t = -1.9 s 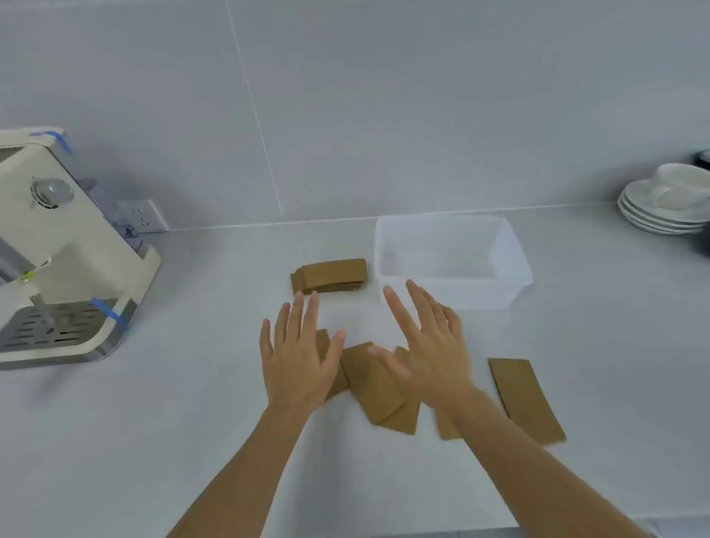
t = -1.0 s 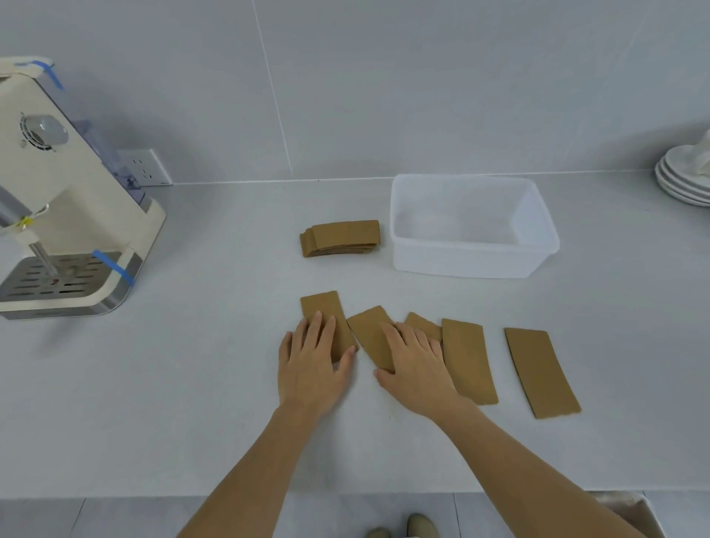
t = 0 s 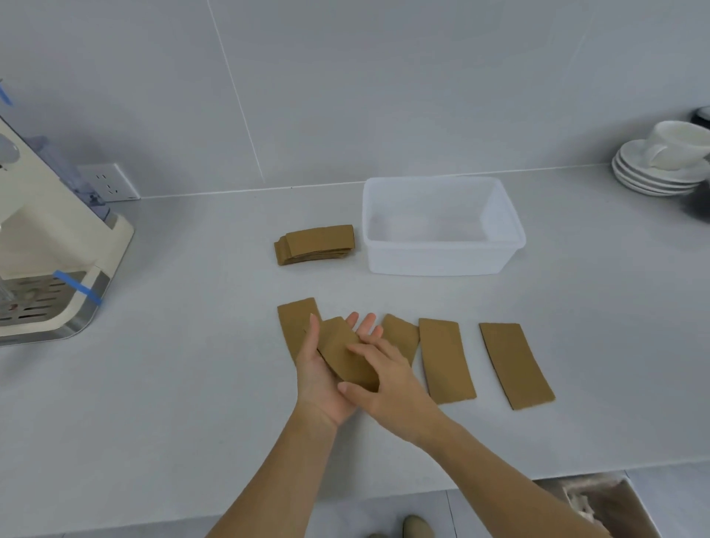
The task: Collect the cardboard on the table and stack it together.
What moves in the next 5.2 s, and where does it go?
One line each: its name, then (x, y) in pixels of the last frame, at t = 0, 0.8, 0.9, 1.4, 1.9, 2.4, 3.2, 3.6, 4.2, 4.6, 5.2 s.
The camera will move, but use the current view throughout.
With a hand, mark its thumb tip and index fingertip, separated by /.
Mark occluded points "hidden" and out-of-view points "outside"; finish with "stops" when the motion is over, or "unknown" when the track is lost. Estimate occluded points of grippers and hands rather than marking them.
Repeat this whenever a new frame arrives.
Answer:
brown cardboard sleeve: (345, 353) (385, 374) (385, 376) (403, 377) hidden hidden hidden hidden hidden hidden hidden
brown cardboard sleeve: (446, 361) (446, 361) (446, 361) (459, 344) (440, 349) (486, 365) (474, 375) (458, 367) hidden hidden hidden
brown cardboard sleeve: (516, 364) (516, 364) (516, 364) (516, 364) (516, 364) (516, 364) (516, 364) (483, 328) (373, 350) (355, 363) (320, 366)
left hand: (319, 311)/(364, 312) (350, 314)/(384, 317) (348, 314)/(383, 318) (365, 311)/(400, 318) (411, 302)/(447, 313) (451, 311)/(480, 328) (430, 317)/(454, 331) (416, 306)/(443, 321) (352, 311)/(395, 320) (349, 320)/(372, 333) (298, 318)/(325, 321)
right hand: (338, 380)/(343, 337) (419, 354)/(450, 326) (423, 362)/(454, 331) (439, 346)/(448, 324) (412, 357)/(416, 319) (440, 368)/(436, 336) (494, 363)/(515, 349) (473, 337)/(486, 328) (358, 361)/(370, 325) (342, 372)/(350, 347) (374, 342)/(415, 314)

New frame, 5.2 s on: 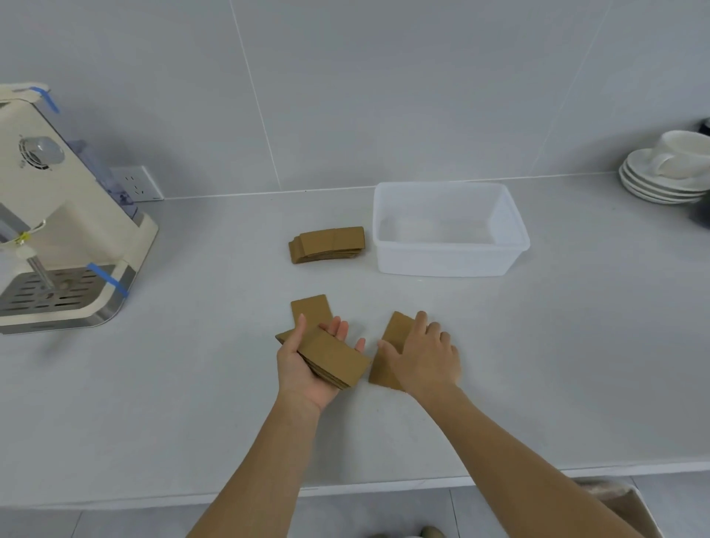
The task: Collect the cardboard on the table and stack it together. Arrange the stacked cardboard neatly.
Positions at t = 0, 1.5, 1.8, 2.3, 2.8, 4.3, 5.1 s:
brown cardboard sleeve: (392, 348) (306, 341) (303, 348) (265, 355) (236, 364) hidden hidden
brown cardboard sleeve: (312, 312) (312, 312) (312, 312) (312, 312) (309, 319) (293, 353) (349, 378)
left hand: (311, 311)/(335, 315) (283, 306)/(335, 307) (285, 312)/(329, 316) (243, 315)/(277, 324) (216, 328)/(251, 333) (273, 316)/(304, 320) (367, 360)/(378, 337)
right hand: (381, 336)/(421, 312) (311, 357)/(305, 316) (304, 363)/(298, 329) (303, 304)/(319, 285) (294, 335)/(329, 303) (288, 366)/(292, 344) (351, 323)/(340, 310)

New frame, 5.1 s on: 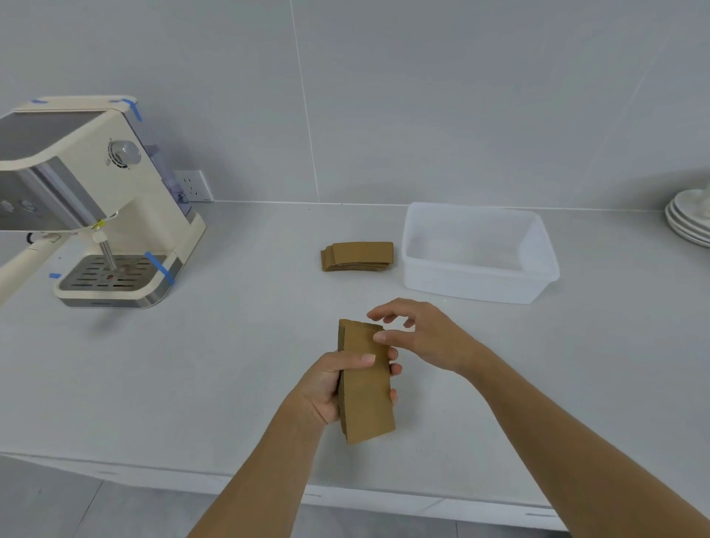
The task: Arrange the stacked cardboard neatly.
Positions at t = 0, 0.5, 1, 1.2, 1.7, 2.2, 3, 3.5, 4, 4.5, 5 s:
brown cardboard sleeve: (366, 382) (379, 386) (351, 319) (346, 294) (333, 288) (359, 259) (344, 214) hidden hidden hidden hidden
left hand: (384, 366)/(397, 347) (404, 376)/(422, 364) (324, 289)/(355, 302) (297, 297)/(322, 297) (313, 315)/(324, 304) (318, 293)/(324, 285) (314, 254)/(323, 251) (324, 250)/(330, 263) (326, 245)/(330, 254) (342, 246)/(330, 256) (332, 254)/(325, 239)
right hand: (372, 331)/(363, 318) (384, 353)/(385, 344) (386, 305)/(387, 299) (389, 288)/(390, 286) (383, 289)/(382, 285) (383, 274)/(386, 272) (374, 244)/(376, 245) (377, 241)/(377, 246) (373, 245)/(382, 242) (371, 250)/(373, 249) (355, 260)/(363, 247)

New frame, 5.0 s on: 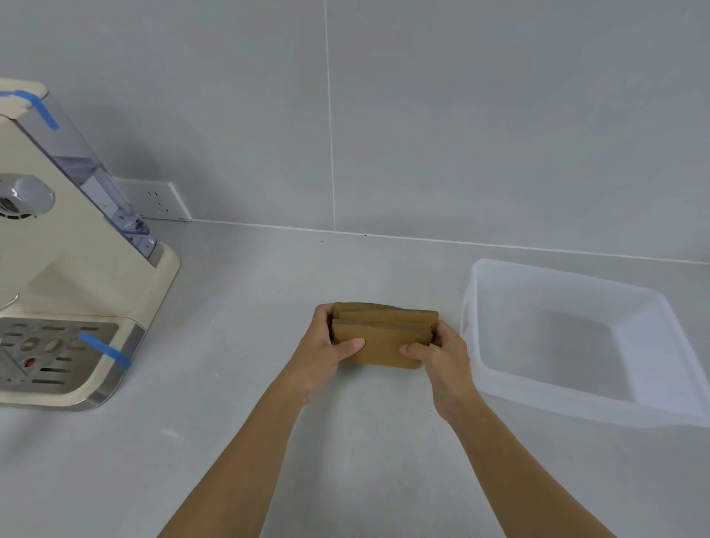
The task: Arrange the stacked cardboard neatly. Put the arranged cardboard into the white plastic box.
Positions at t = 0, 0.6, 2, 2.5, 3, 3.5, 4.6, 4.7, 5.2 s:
stack of brown cardboard sleeves: (383, 335) (365, 352) (370, 362) (366, 364) (359, 362) (363, 361) (373, 312) (387, 299) (525, 272)
left hand: (363, 338)/(351, 309) (332, 316)/(342, 322) (334, 328)/(349, 338) (332, 325)/(345, 335) (330, 382)/(331, 338) (329, 377)/(330, 343) (342, 330)/(338, 303) (352, 316)/(353, 290) (512, 278)/(503, 258)
right hand: (398, 350)/(405, 322) (396, 316)/(393, 330) (405, 326)/(393, 343) (401, 329)/(388, 346) (402, 328)/(388, 346) (388, 357)/(391, 326) (419, 336)/(427, 293) (443, 326)/(448, 280) (616, 305)/(613, 268)

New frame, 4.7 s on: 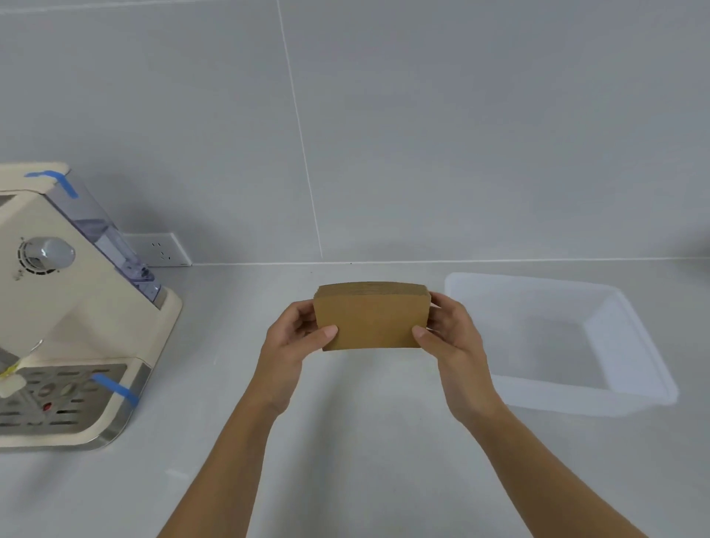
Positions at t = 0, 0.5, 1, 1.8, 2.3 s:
stack of brown cardboard sleeves: (372, 316) (509, 281) (531, 313) (521, 320) (521, 320)
left hand: (334, 331)/(334, 308) (468, 284)/(462, 268) (505, 306)/(494, 308) (502, 312)/(488, 312) (504, 308)/(483, 313)
right hand: (413, 331)/(416, 292) (560, 298)/(554, 267) (573, 325)/(561, 321) (559, 325)/(551, 324) (557, 308)/(553, 320)

